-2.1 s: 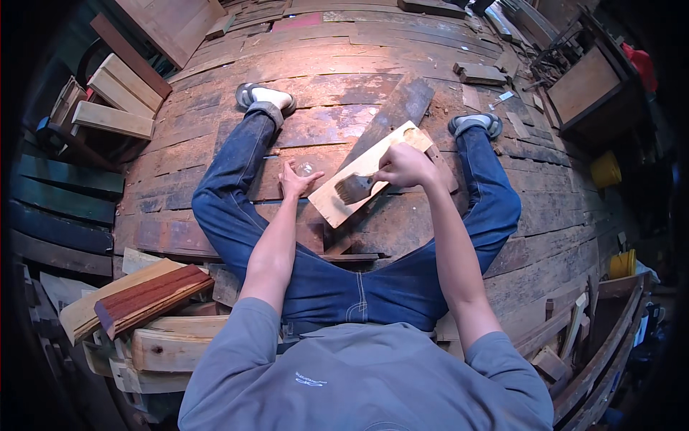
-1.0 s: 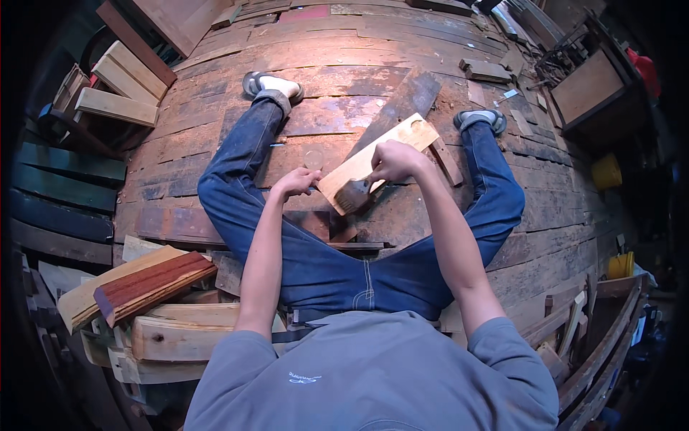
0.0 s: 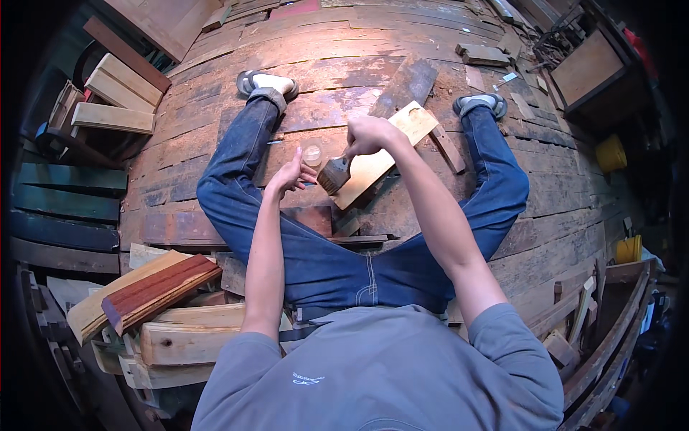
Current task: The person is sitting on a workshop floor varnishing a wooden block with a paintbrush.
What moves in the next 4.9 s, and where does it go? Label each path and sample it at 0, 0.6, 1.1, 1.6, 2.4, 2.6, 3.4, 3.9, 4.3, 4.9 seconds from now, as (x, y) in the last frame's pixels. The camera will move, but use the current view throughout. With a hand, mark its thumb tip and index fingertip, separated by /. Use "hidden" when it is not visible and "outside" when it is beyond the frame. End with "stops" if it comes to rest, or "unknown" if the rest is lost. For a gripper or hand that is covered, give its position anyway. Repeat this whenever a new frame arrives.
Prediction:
paintbrush: (338, 171) (338, 179) (347, 178) (390, 137) (364, 136) (363, 143) (401, 128) (397, 124) (425, 117) (425, 114)
left hand: (300, 146)/(313, 175) (302, 147)/(315, 177) (306, 148)/(317, 178) (319, 158)/(321, 178) (347, 209)/(325, 169) (342, 208)/(324, 165) (324, 206)/(314, 158) (323, 208)/(313, 161) unknown
right hand: (353, 155)/(357, 147) (352, 164)/(357, 155) (364, 166)/(368, 157) (397, 130)/(408, 122) (376, 124)/(383, 114) (378, 128)/(386, 124) (415, 116)/(424, 114) (413, 111)/(419, 104) (438, 109)/(444, 103) (435, 104)/(441, 96)

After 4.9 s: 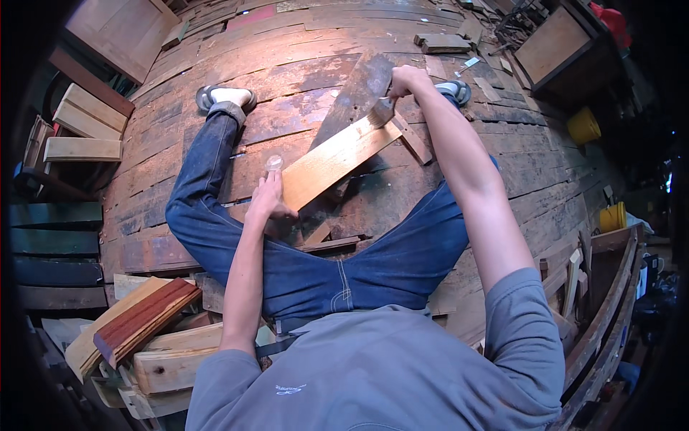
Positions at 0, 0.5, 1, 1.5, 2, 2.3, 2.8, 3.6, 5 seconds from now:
paintbrush: (384, 109) (369, 122) (347, 145) (395, 119) (336, 166) (405, 125) (367, 136) (397, 115) (378, 111)
right hand: (393, 98)/(400, 89) (365, 106)/(364, 103) (362, 131)/(370, 123) (397, 114)/(399, 105) (346, 160)/(351, 142) (412, 118)/(423, 110) (378, 129)/(378, 117) (407, 106)/(406, 104) (386, 106)/(390, 94)

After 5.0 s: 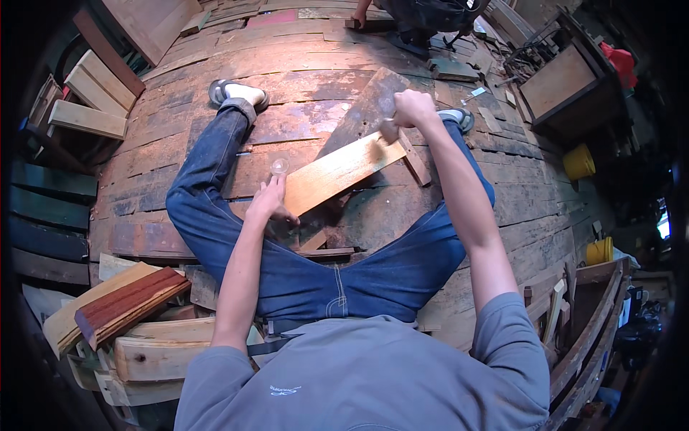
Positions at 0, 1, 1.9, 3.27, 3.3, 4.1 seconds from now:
paintbrush: (390, 128) (390, 129) (355, 131) (395, 117) (390, 118) (393, 129)
right hand: (398, 124)/(403, 113) (404, 122)/(414, 115) (370, 126)/(376, 119) (403, 116)/(414, 112) (399, 116)/(410, 112) (411, 121)/(418, 116)

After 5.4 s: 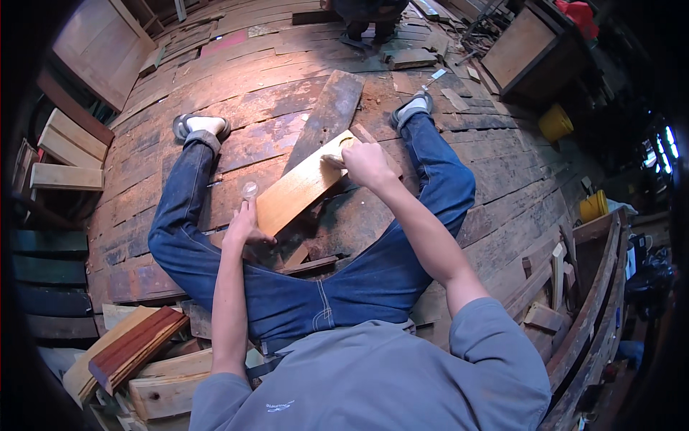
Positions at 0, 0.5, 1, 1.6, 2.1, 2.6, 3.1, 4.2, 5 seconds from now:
paintbrush: (336, 161) (351, 143) (338, 171) (326, 170) (369, 151) (327, 167) (364, 137) (357, 126) (340, 141)
left hand: (271, 244)/(251, 196) (270, 244)/(250, 195) (272, 245)/(251, 197) (276, 250)/(252, 204) (284, 247)/(262, 195) (280, 249)/(261, 196) stops
right hand: (351, 164)/(353, 163) (360, 149)/(361, 153) (362, 160)/(363, 156) (333, 176)/(335, 181) (386, 147)/(385, 146) (337, 177)/(339, 181) (380, 127)/(379, 127) (377, 117)/(376, 115) (357, 132)/(358, 132)

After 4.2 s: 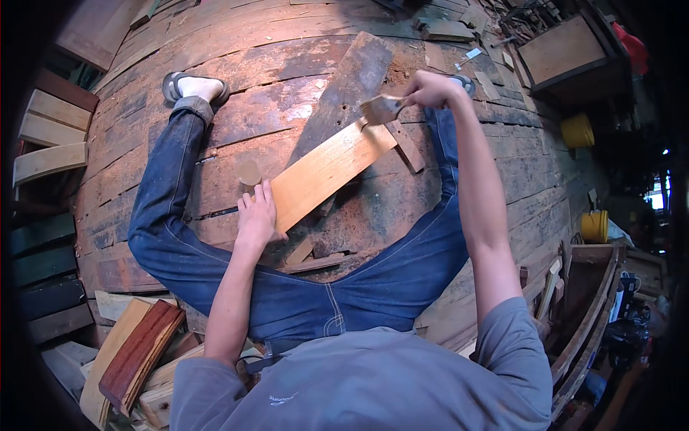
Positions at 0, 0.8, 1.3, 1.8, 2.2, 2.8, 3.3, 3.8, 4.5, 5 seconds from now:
light wooden block: (328, 173) (330, 170) (331, 169) (318, 161) (312, 160) (308, 159) (300, 159) stops
paintbrush: (386, 108) (364, 124) (418, 106) (407, 102) (380, 103) (326, 196) (365, 120) (337, 163) (307, 230) (385, 123)
left hand: (281, 237)/(264, 180) (281, 236)/(264, 179) (287, 237)/(268, 181) (280, 212)/(293, 208) (271, 199)/(297, 197) (265, 196)/(293, 194) (248, 181)/(297, 182) (250, 183)/(296, 182) (249, 180)/(292, 178) (254, 185)/(299, 183)
right hand: (413, 103)/(411, 99) (387, 116)/(387, 115) (439, 115)/(435, 115) (432, 113)/(425, 112) (406, 118)/(405, 118) (372, 196)/(366, 187) (394, 129)/(389, 122) (367, 180)/(361, 176) (352, 229)/(352, 223) (407, 134)/(403, 129)

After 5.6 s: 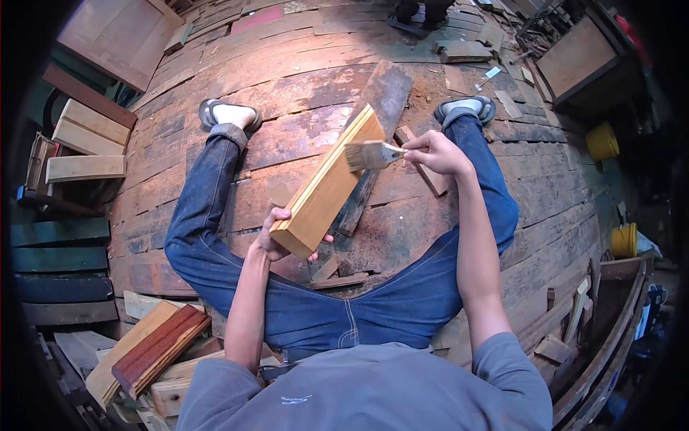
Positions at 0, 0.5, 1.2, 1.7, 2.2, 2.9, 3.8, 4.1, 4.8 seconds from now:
light wooden block: (327, 183) (327, 182) (331, 184) (328, 182) (329, 184) (339, 187) (316, 183) (326, 185) (260, 175)
paintbrush: (379, 154) (367, 155) (400, 103) (338, 184) (388, 104) (378, 134) (412, 111) (437, 114) (431, 114)
left hand: (288, 212)/(323, 207) (287, 211)/(321, 204) (297, 213)/(326, 211) (292, 208)/(324, 208) (294, 210)/(325, 206) (307, 203)/(332, 209) (268, 192)/(308, 196) (280, 190)/(316, 187) (238, 191)/(234, 177)
right hand: (409, 160)/(403, 152) (396, 165)/(400, 169) (425, 110)/(423, 110) (373, 176)/(372, 171) (412, 97)/(413, 100) (408, 120)/(400, 117) (439, 122)/(436, 117) (455, 121)/(449, 118) (455, 123)/(451, 117)

